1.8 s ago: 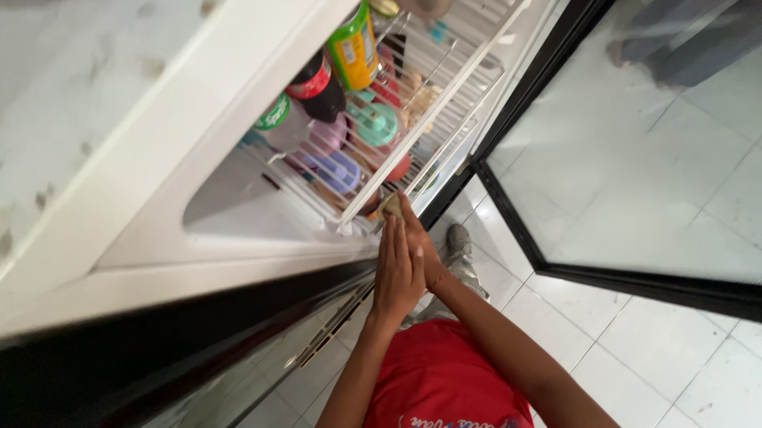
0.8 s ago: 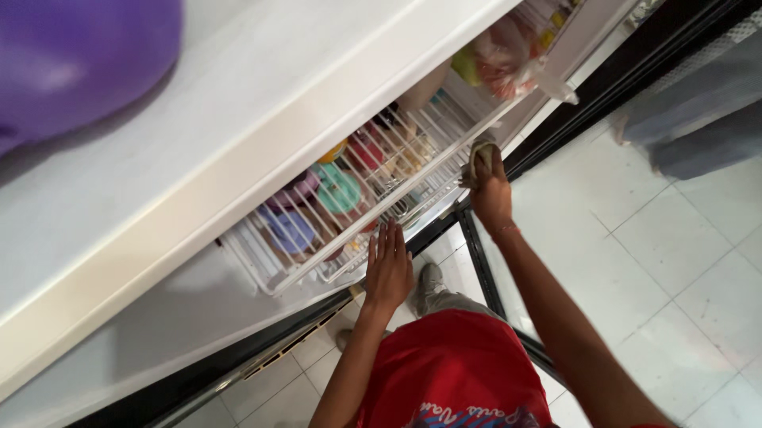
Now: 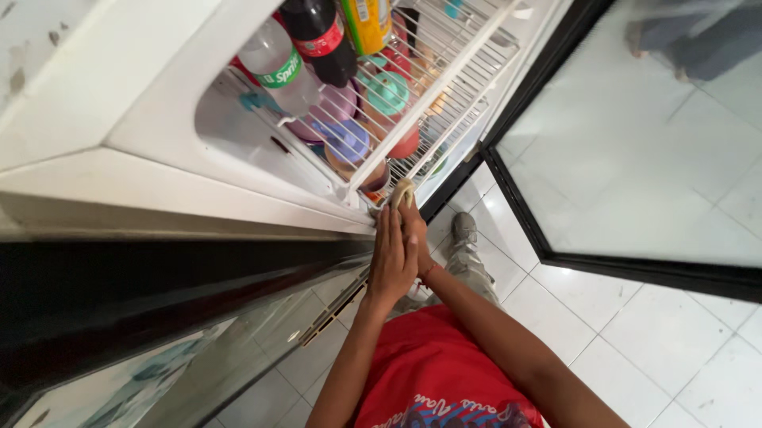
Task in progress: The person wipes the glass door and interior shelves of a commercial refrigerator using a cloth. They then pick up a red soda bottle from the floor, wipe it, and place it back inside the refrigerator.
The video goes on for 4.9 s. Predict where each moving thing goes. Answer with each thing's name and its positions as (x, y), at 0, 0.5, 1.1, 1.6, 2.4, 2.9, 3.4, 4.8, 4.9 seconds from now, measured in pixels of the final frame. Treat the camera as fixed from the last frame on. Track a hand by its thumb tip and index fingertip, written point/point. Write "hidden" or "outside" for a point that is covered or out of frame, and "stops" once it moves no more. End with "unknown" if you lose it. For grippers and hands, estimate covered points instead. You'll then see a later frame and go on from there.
beige cleaning cloth: (401, 194) (409, 188) (491, 118) (488, 117) (394, 210) (469, 145) (520, 92) (497, 123) (499, 115)
left hand: (413, 237)/(391, 210) (432, 216)/(409, 187) (465, 180)/(442, 157) (444, 208)/(422, 183) (411, 252)/(390, 217) (469, 190)/(451, 160) (473, 171)/(462, 140) (469, 157)/(477, 130) (469, 155)/(477, 129)
right hand: (391, 216)/(395, 196) (404, 209)/(404, 183) (494, 122)/(498, 96) (487, 128)/(497, 100) (392, 225)/(392, 199) (466, 152)/(470, 127) (509, 102)/(525, 78) (491, 136)/(493, 121) (496, 126)/(498, 109)

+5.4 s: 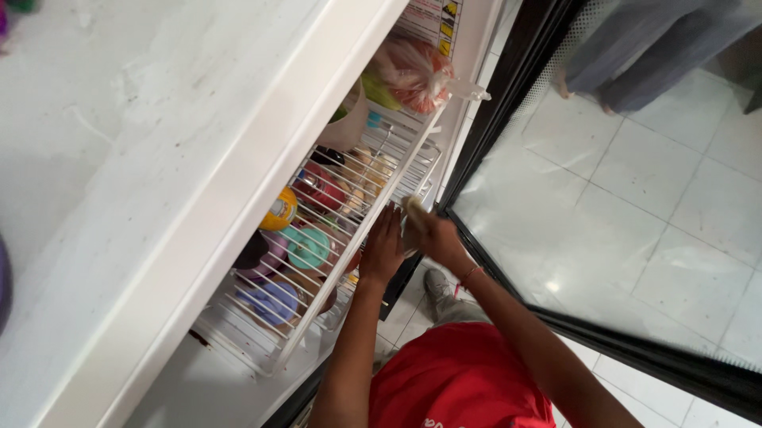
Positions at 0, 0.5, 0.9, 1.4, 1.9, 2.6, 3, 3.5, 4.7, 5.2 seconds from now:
beige cleaning cloth: (413, 219) (425, 178) (425, 164) (425, 150) (420, 167) (410, 162) (379, 190) outside (404, 88) (443, 17)
left hand: (399, 233)/(397, 208) (399, 228)/(387, 202) (399, 225)/(386, 202) (403, 224)/(378, 199) (409, 226)/(381, 201) (400, 247)/(399, 239) (380, 229)/(369, 209) (414, 282)/(393, 230) (387, 85)/outside (416, 81)/outside
right hand: (413, 223)/(412, 201) (413, 206)/(396, 191) (414, 189)/(399, 172) (412, 170)/(400, 158) (424, 190)/(412, 185) (407, 186)/(409, 158) (388, 235)/(374, 214) (414, 53)/outside (307, 89)/(288, 56) (426, 8)/outside

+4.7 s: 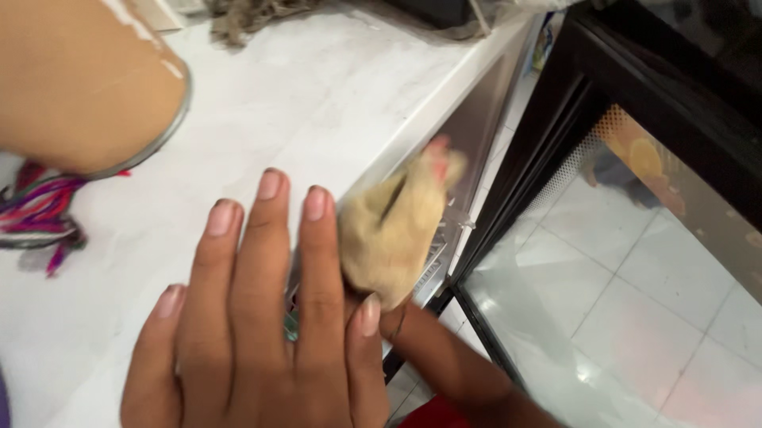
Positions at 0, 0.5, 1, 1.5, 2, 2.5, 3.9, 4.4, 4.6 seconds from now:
beige cleaning cloth: (393, 228) (424, 187) (440, 141) (445, 156) (404, 177) (386, 182) outside outside (399, 138)
left hand: (356, 290)/(304, 202) (372, 313)/(298, 196) (388, 334)/(289, 198) (398, 352)/(289, 210) (395, 362)/(288, 221) (402, 406)/(260, 240) unknown
right hand: (307, 222)/(290, 207) (409, 184)/(410, 165) (418, 150)/(435, 121) (378, 201)/(404, 151) (375, 184)/(462, 113) (326, 218)/(354, 162) outside outside (379, 138)/(372, 115)

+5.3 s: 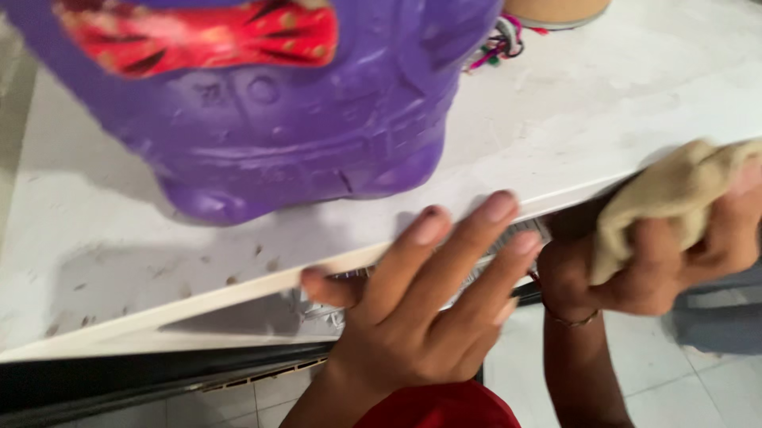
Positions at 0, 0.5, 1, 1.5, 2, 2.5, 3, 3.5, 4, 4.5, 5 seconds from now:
beige cleaning cloth: (667, 196) (703, 184) outside (539, 212) (215, 290) (288, 301) (336, 282) (411, 278) (467, 255) (475, 262) (299, 273)
left hand: (486, 279)/(517, 231) (583, 277)/(608, 202) (549, 280)/(583, 210) (338, 361)/(362, 285) outside/(148, 366) (229, 393)/(249, 350) (299, 367)/(311, 335) (303, 364)/(310, 332) (336, 342)/(343, 305) (381, 309)/(378, 270) (232, 376)/(224, 351)
right hand: (646, 188)/(690, 173) (678, 177)/(723, 162) (749, 185)/outside (496, 211)/(531, 193) (177, 329)/(186, 307) (278, 339)/(277, 323) (307, 298)/(302, 276) (379, 302)/(357, 278) (456, 279)/(455, 255) (466, 285)/(471, 258) (302, 301)/(313, 264)

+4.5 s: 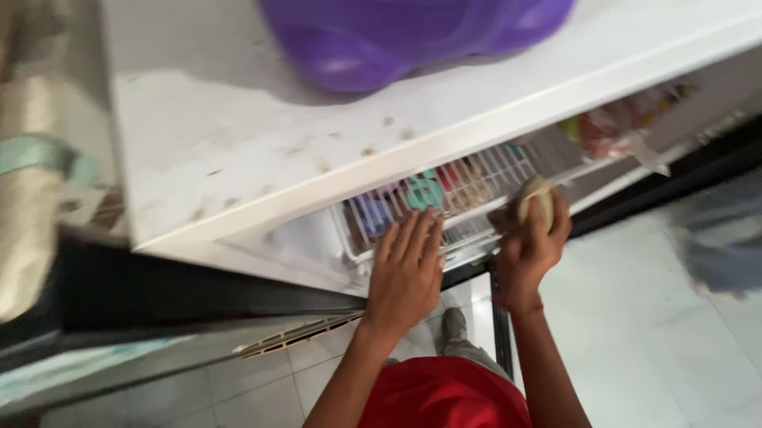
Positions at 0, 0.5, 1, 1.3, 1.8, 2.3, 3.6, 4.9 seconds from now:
beige cleaning cloth: (530, 204) (373, 216) (342, 246) (354, 174) (344, 272) (377, 163) outside (477, 221)
left hand: (444, 257)/(438, 218) (324, 320)/(315, 294) (288, 352)/(279, 319) (293, 371)/(276, 329) (300, 363)/(278, 319) (297, 403)/(265, 352) (606, 251)/(625, 174) (398, 298)/(399, 272)
right hand: (520, 230)/(527, 199) (376, 246)/(389, 204) (328, 257)/(320, 262) (342, 221)/(337, 202) (320, 290)/(314, 288) (358, 195)/(364, 158) outside (470, 239)/(470, 211)

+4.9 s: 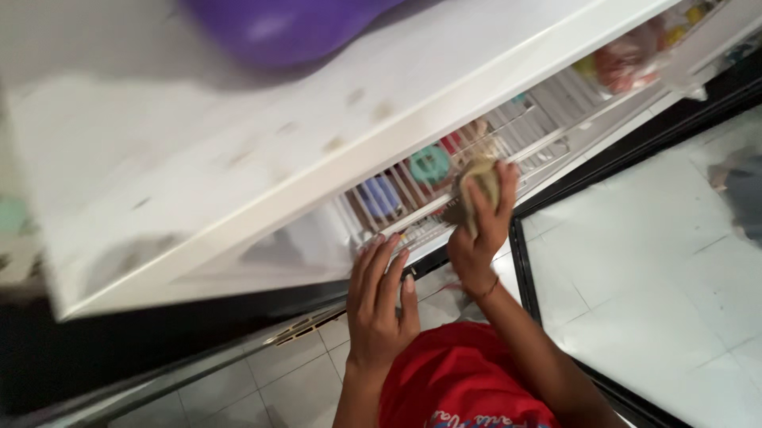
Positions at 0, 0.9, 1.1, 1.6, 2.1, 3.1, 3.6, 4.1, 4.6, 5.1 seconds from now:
beige cleaning cloth: (476, 190) (379, 262) (424, 257) (518, 179) (496, 167) (505, 167) (502, 168) (494, 163) (496, 165) (491, 169)
left hand: (405, 280)/(401, 254) (401, 316)/(408, 299) (426, 303)/(431, 286) (489, 215)/(491, 177) (479, 211)/(473, 173) (486, 215)/(474, 174) (480, 216)/(471, 171) (480, 216)/(472, 173) (473, 208)/(470, 176) (474, 213)/(478, 179)
right hand: (472, 209)/(468, 180) (380, 285)/(374, 262) (427, 276)/(417, 253) (495, 181)/(492, 164) (498, 180)/(483, 168) (494, 176)/(480, 167) (478, 163)/(475, 151) (489, 160)/(484, 151) (497, 175)/(487, 166) (495, 181)/(488, 163)

